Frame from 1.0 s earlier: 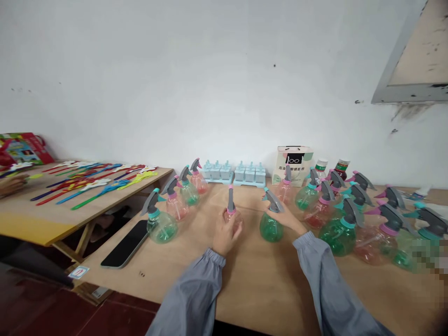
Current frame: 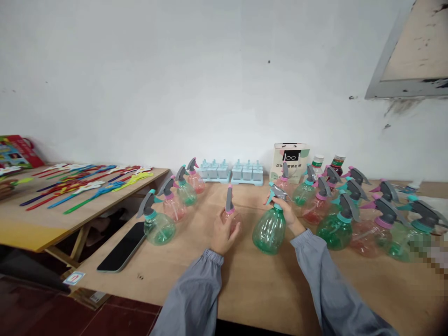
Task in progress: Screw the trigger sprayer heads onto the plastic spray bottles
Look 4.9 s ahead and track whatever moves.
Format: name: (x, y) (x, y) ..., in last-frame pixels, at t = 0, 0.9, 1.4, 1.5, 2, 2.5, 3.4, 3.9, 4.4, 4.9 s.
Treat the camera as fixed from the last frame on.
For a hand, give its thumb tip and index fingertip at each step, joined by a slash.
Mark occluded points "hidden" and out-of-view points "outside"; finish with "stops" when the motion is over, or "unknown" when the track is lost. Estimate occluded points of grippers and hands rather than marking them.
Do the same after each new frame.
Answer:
green spray bottle: (270, 225) (271, 230) (279, 220) (285, 215) (292, 214) (289, 203) stops
pink spray bottle: (229, 217) (229, 216) (230, 217) (230, 217) (230, 217) (230, 216) (269, 233) (273, 238) (280, 243) (277, 254)
green spray bottle: (158, 224) (158, 224) (158, 224) (158, 224) (158, 224) (158, 224) (158, 224) (164, 217) (230, 211) (230, 210)
right hand: (271, 195)/(262, 196) (273, 202)/(271, 205) (282, 199)/(280, 200) (284, 199)/(284, 198) (289, 213)/(303, 203) (281, 208)/(299, 198) (262, 223)/(262, 220) (268, 231)/(263, 204) (275, 225)/(274, 226) (277, 218)/(274, 223)

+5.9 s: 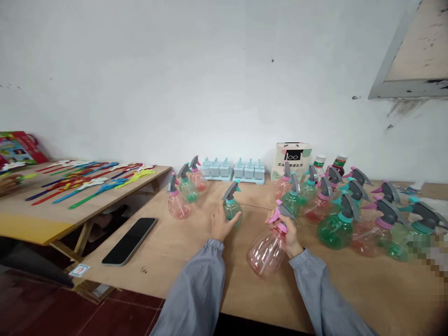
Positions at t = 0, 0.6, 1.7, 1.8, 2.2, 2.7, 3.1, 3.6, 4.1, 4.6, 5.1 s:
pink spray bottle: (269, 247) (285, 234) (306, 222) stops
green spray bottle: (232, 208) (232, 208) (250, 215) (253, 215) (259, 222) (261, 221) (257, 223) (256, 223) (258, 214) (264, 206) (261, 194)
pink spray bottle: (178, 202) (178, 202) (178, 202) (178, 202) (176, 200) (219, 204) (224, 206) stops
left hand: (237, 212)/(225, 199) (237, 212)/(225, 199) (251, 223)/(245, 205) (238, 214)/(230, 200) (186, 199)/(159, 199) (225, 211)/(213, 201) (230, 213)/(219, 202) stops
right hand: (276, 214)/(273, 219) (284, 210)/(284, 209) (247, 202)/(256, 188) (250, 199)/(255, 187) (256, 194)/(251, 194) (263, 196)/(260, 197) (260, 197)/(254, 198) (259, 197)/(255, 199) (261, 194)/(258, 192) (256, 203)/(272, 193) (252, 201)/(271, 194)

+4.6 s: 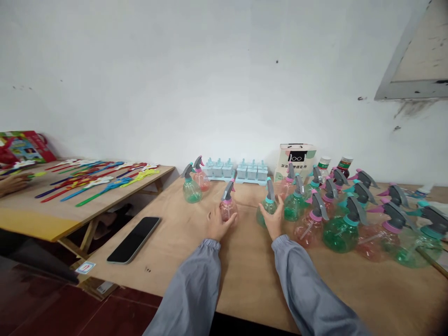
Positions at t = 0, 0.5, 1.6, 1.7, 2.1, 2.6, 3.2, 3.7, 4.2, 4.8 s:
green spray bottle: (268, 208) (265, 196) (267, 181) stops
pink spray bottle: (228, 207) (228, 208) (248, 214) (250, 217) (257, 220) (261, 221) (263, 223) (258, 220) (256, 222) (259, 225)
green spray bottle: (190, 187) (190, 187) (190, 187) (190, 187) (189, 189) (201, 188) (228, 203) (223, 205) stops
left hand: (233, 214)/(222, 202) (233, 214)/(222, 202) (251, 224)/(241, 209) (255, 227)/(246, 211) (205, 194)/(193, 186) (208, 193)/(203, 184) (235, 212)/(235, 200) (230, 213)/(229, 202) (230, 213)/(229, 201) unknown
right hand: (259, 205)/(275, 194) (255, 202)/(274, 195) (254, 211)/(261, 198) (249, 213)/(258, 195) (251, 210)/(251, 198) (257, 201)/(255, 201) (260, 200)/(253, 198) (262, 198)/(258, 201) (260, 197)/(257, 198) (258, 201)/(255, 204)

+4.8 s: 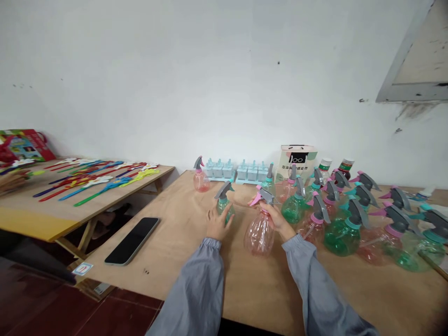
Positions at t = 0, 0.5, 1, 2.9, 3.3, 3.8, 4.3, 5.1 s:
pink spray bottle: (260, 228) (256, 222) (270, 211) (273, 196) stops
green spray bottle: (224, 206) (224, 206) (224, 206) (255, 230) (260, 238) (260, 242) (264, 242) (261, 239)
pink spray bottle: (201, 177) (201, 177) (201, 177) (200, 175) (219, 203) (229, 217) stops
right hand: (259, 203)/(256, 205) (258, 201)/(257, 205) (262, 198)/(270, 188) (251, 217)/(254, 201) (259, 207)/(249, 208) (259, 207)/(252, 210) (265, 208)/(255, 210) (260, 207)/(251, 206)

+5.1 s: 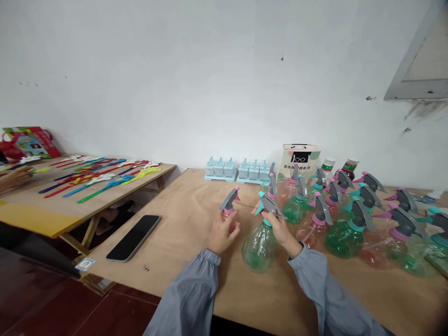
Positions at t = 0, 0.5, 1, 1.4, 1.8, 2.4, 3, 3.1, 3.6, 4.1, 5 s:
green spray bottle: (260, 241) (281, 233) (281, 235) (276, 232) stops
pink spray bottle: (229, 217) (231, 217) (232, 221) (233, 223) (236, 234) (241, 244) (245, 247) (246, 245) (243, 237) (223, 229) (205, 213)
left hand: (237, 224)/(238, 211) (237, 225)/(240, 212) (233, 221)/(217, 206) (241, 206)/(241, 195) (230, 205)/(237, 202) (239, 213)/(245, 211) (241, 215)/(245, 216) (243, 216)/(247, 215) (239, 211)/(243, 210) (227, 205)/(229, 195) (210, 219)/(202, 204)
right hand: (260, 208)/(251, 206) (276, 212)/(275, 205) (281, 226)/(292, 211) (273, 240)/(284, 224) stops

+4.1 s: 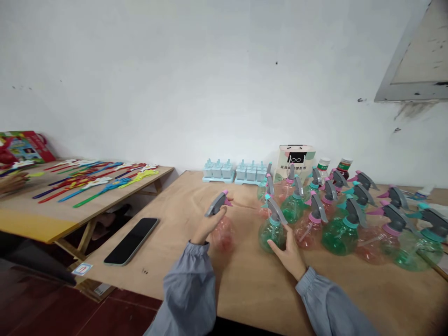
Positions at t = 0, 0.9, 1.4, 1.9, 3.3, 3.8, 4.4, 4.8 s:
green spray bottle: (272, 231) (272, 231) (270, 235) (266, 238) (247, 250) (250, 250) stops
pink spray bottle: (221, 229) (204, 214) (202, 194) (201, 179) stops
left hand: (226, 206)/(228, 196) (209, 220)/(201, 206) unknown
right hand: (270, 239)/(280, 224) (269, 240)/(279, 224) (264, 247)/(276, 229) (263, 251)/(270, 227) (272, 224)/(275, 217) stops

